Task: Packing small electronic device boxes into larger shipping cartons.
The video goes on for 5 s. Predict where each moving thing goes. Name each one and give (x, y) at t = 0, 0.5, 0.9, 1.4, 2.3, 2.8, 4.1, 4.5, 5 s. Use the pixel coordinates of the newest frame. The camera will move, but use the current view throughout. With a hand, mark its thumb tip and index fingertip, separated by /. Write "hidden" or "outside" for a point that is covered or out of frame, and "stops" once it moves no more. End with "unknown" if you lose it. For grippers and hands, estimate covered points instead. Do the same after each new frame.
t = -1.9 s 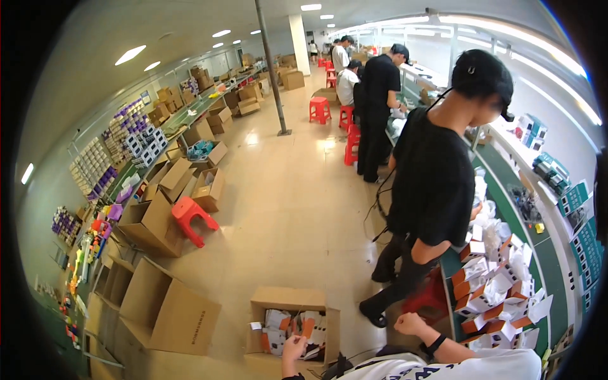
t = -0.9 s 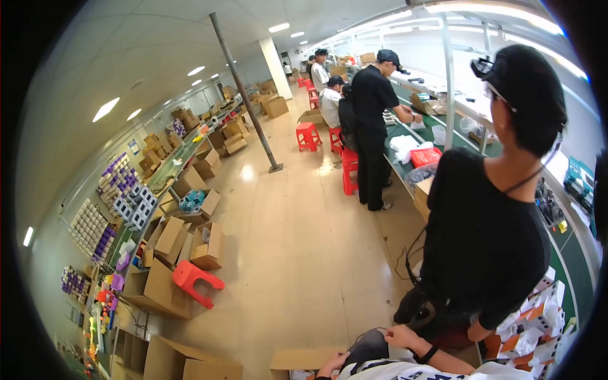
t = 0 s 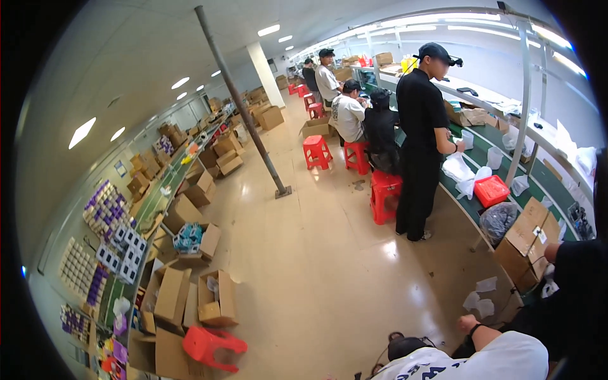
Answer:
left hand: (335, 379)/outside (307, 318)/(307, 320) (311, 275)/(311, 277) (289, 237)/(290, 241) (298, 191)/(298, 193) (294, 167)/(293, 170) (313, 149)/(313, 152) (315, 155)/(320, 159) (306, 166)/(311, 166)
right hand: (455, 323)/(457, 324) (400, 289)/(402, 290) (369, 242)/(372, 246) (367, 236)/(366, 239) (338, 180)/(338, 184) (324, 155)/(325, 158) (298, 162)/(299, 162) (294, 173)/(294, 173) (302, 177)/(306, 177)

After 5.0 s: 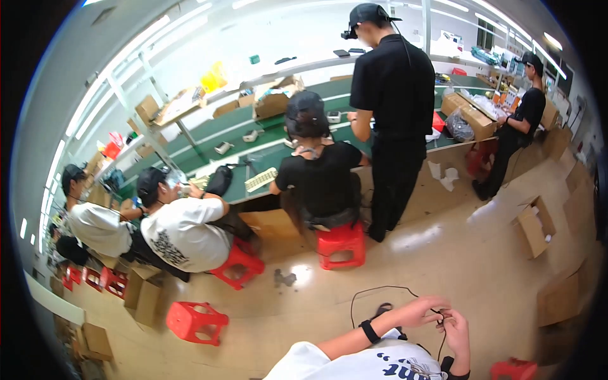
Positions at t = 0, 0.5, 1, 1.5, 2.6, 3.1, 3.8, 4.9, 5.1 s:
left hand: (439, 311)/(448, 296) (486, 263)/(488, 259) (546, 244)/(548, 243) (557, 207)/(558, 205) (551, 152)/(551, 150) (544, 138)/(544, 136) (550, 130)/(550, 129) (544, 117)/(543, 117) (546, 117)/(545, 117)
right hand: (445, 320)/(441, 314) (493, 264)/(492, 259) (549, 246)/(550, 242) (560, 209)/(557, 210) (553, 152)/(551, 154) (546, 137)/(545, 139) (552, 133)/(551, 133) (545, 116)/(544, 118) (546, 117)/(545, 118)

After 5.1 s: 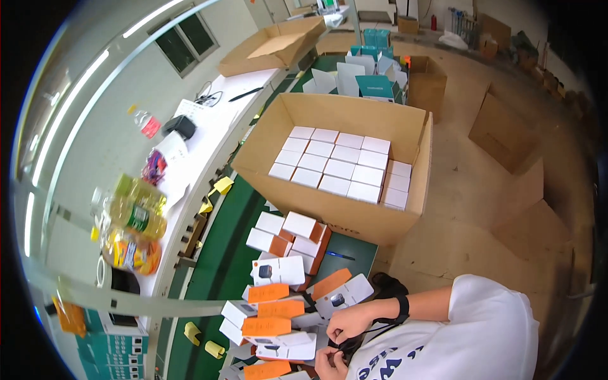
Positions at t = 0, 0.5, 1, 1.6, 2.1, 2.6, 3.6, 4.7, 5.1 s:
left hand: (339, 352)/(337, 351) (360, 310)/(355, 312) (366, 327)/(362, 330) (359, 369)/(356, 372) outside outside outside (374, 377)/(372, 378) (385, 354)/(383, 356)
right hand: (340, 342)/(339, 340) (355, 296)/(349, 295) (356, 315)/(355, 317) (358, 367)/(355, 369) outside outside outside (381, 372)/(375, 368) (402, 335)/(398, 331)

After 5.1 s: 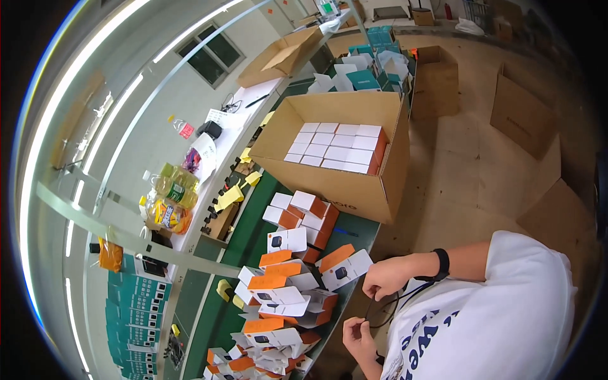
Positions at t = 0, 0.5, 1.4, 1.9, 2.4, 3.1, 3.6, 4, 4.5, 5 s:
small white and orange product box: (344, 267) (344, 267) (344, 267) (344, 267) (344, 267) (340, 274) (350, 275) (355, 262) (358, 277) (362, 293)
left hand: (366, 321)/(362, 322) (376, 275)/(371, 277) (408, 246)/(400, 244) (404, 246)/(398, 247) (395, 265)/(390, 266) (396, 315)/(392, 324) (430, 323)/(432, 328) (362, 293)/(359, 306) (355, 285)/(348, 292) (363, 294)/(348, 325)
right hand: (378, 301)/(376, 297) (383, 259)/(380, 258) (409, 219)/(407, 225) (400, 228)/(395, 234) (392, 250)/(389, 255) (343, 274)/(339, 266) (351, 275)/(333, 251) (353, 250)/(343, 246) (347, 274)/(327, 272) (365, 287)/(334, 288)

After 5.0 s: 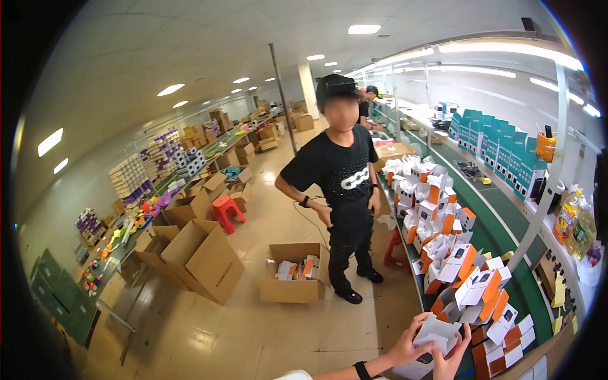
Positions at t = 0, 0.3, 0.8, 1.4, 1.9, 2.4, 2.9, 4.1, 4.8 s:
small white and orange product box: (429, 344) (417, 340) (383, 329) (405, 321) (405, 323) (399, 321) (400, 325) (405, 309) (436, 339)
left hand: (433, 342)/(429, 316) (423, 334)/(416, 322) (386, 322)/(375, 319) (410, 305)/(401, 306) (411, 310)/(398, 307) (407, 308)/(395, 306) (408, 309)/(404, 306) (410, 315)/(397, 307) (429, 354)/(437, 324)
right hand: (438, 346)/(456, 329) (424, 338)/(433, 322) (391, 325)/(404, 319) (416, 312)/(428, 301) (424, 310)/(426, 307) (407, 313)/(415, 304) (411, 310)/(417, 298) (414, 306)/(414, 299) (453, 339)/(470, 327)

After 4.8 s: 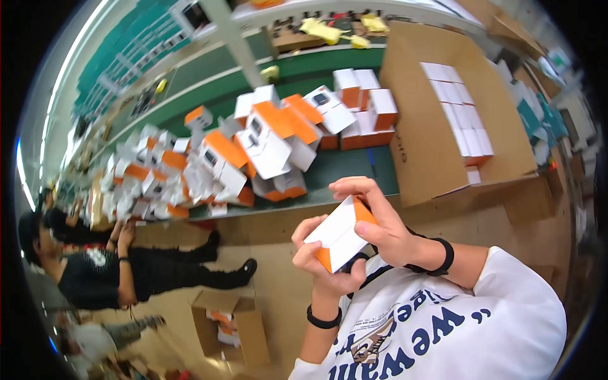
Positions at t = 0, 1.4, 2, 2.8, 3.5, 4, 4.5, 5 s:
small white and orange product box: (339, 235) (473, 153) (467, 150) hidden hidden hidden hidden hidden
left hand: (364, 251)/(318, 243) (493, 162)/(481, 145) (451, 156)/(439, 138) (476, 150)/(469, 144) (388, 209)/(388, 204) (351, 173)/(350, 173) (465, 135)/(461, 125) (471, 154)/(468, 151)
right hand: (359, 227)/(343, 187) (484, 172)/(475, 138) (469, 170)/(470, 133) unknown

